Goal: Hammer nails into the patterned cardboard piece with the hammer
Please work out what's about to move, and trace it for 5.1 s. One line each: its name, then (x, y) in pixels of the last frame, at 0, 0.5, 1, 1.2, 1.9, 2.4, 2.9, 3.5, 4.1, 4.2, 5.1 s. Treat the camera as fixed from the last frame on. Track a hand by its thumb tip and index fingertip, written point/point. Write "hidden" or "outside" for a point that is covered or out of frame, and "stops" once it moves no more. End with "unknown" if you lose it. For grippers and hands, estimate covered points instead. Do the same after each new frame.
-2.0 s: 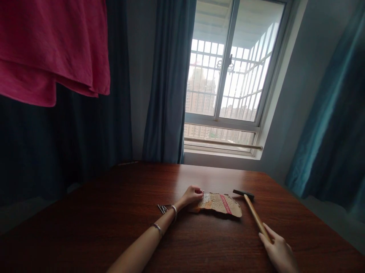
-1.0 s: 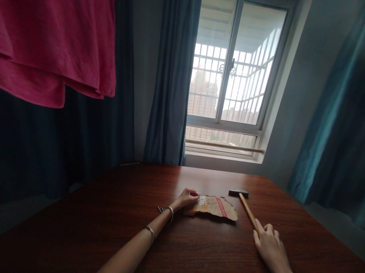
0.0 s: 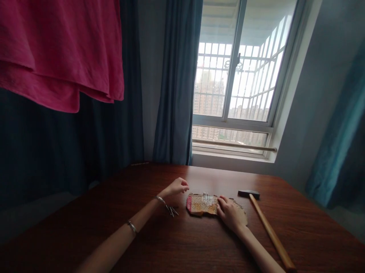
wooden-handled hammer: (263, 219) (263, 219) (263, 219) (263, 219) (263, 219) (263, 219) (263, 219) (263, 219) (263, 219) (263, 219) (250, 203)
small metal nail: hidden (175, 206) (181, 197) (193, 192) (212, 201) (211, 194) (210, 197) stops
left hand: (189, 189)/(189, 191) (178, 206)/(176, 206) (182, 199)/(181, 199) (194, 191)/(194, 193) (214, 198)/(213, 201) (200, 181)/(202, 181) (201, 184)/(203, 182) (211, 196)/(211, 194) stops
right hand: (221, 205)/(216, 199) (221, 205)/(217, 199) (222, 204)/(219, 196) (222, 200)/(219, 195) (214, 202)/(211, 202) (212, 194)/(209, 195) (212, 197)/(208, 197) (212, 198)/(209, 198) (221, 197)/(219, 192) (228, 197)/(227, 192) (248, 203)/(249, 208)

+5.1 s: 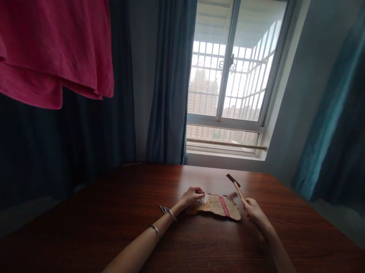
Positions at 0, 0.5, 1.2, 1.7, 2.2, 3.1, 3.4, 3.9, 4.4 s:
wooden-handled hammer: (243, 199) (224, 202) (221, 204) (221, 204) (221, 205) stops
right hand: (241, 200)/(242, 205) (226, 205)/(223, 204) (223, 207)/(219, 203) (223, 208)/(219, 204) (222, 208)/(218, 202) (220, 210)/(216, 204) (221, 209)/(217, 204) (220, 210)/(217, 208) (220, 210)/(216, 205)

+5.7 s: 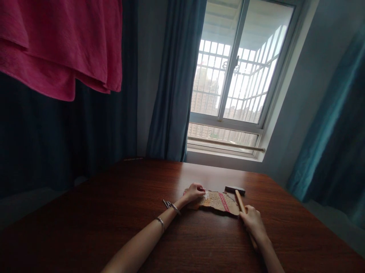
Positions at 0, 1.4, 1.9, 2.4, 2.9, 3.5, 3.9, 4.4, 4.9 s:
small metal nail: hidden hidden (168, 203) (168, 204) (165, 206) (175, 194) (198, 194) (203, 195) (210, 187)
left hand: (205, 193)/(205, 192) (208, 191)/(207, 189) (190, 179)/(189, 180) (168, 201)/(164, 204) (163, 203)/(162, 206) (176, 193)/(174, 195) (198, 194)/(197, 197) (204, 196)/(203, 199) (199, 183)/(199, 177)
right hand: (242, 212)/(242, 210) (217, 196)/(214, 196) (217, 198)/(214, 197) (217, 197)/(214, 197) (217, 198)/(214, 197) (217, 195)/(213, 193) (205, 196)/(201, 195) (205, 195)/(202, 196) (211, 185)/(209, 187)

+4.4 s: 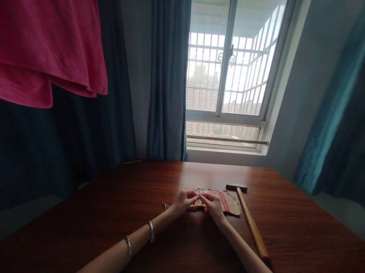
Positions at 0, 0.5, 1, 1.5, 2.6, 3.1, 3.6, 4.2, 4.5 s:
wooden-handled hammer: (248, 213) (248, 213) (248, 213) (248, 213) (248, 213) (246, 212) (235, 197) (224, 202) (224, 201)
small metal nail: (198, 196) (207, 187) (205, 190) stops
left hand: (200, 197)/(199, 200) (197, 182)/(197, 176) (197, 185)/(199, 179) (200, 188)/(203, 181) (205, 191)/(205, 190) stops
right hand: (201, 196)/(199, 196) (208, 184)/(206, 186) (207, 188)/(205, 189) (207, 193)/(205, 193) (230, 194)/(229, 188) (241, 204)/(241, 205) (231, 192)/(230, 192) (223, 199)/(222, 203) (223, 200)/(221, 201)

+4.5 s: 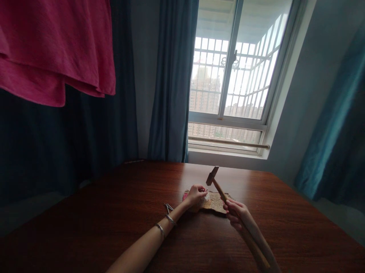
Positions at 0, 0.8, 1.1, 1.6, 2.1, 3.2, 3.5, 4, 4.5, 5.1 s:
wooden-handled hammer: (227, 202) (225, 204) (224, 204) (226, 204) (224, 204) (225, 204) (225, 205) (242, 207) (249, 213) (248, 215)

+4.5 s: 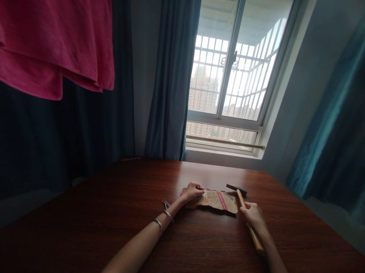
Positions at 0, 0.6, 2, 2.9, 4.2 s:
small metal nail: hidden hidden (167, 207) (166, 208) (204, 196)
left hand: (204, 192)/(203, 192) (204, 192)/(203, 191) (195, 189)/(196, 187) (168, 209)/(162, 211) (204, 195)/(202, 197)
right hand: (242, 207)/(240, 206) (243, 211)/(242, 209) (215, 197)/(210, 197) (215, 198)/(210, 196) (208, 194)/(205, 193)

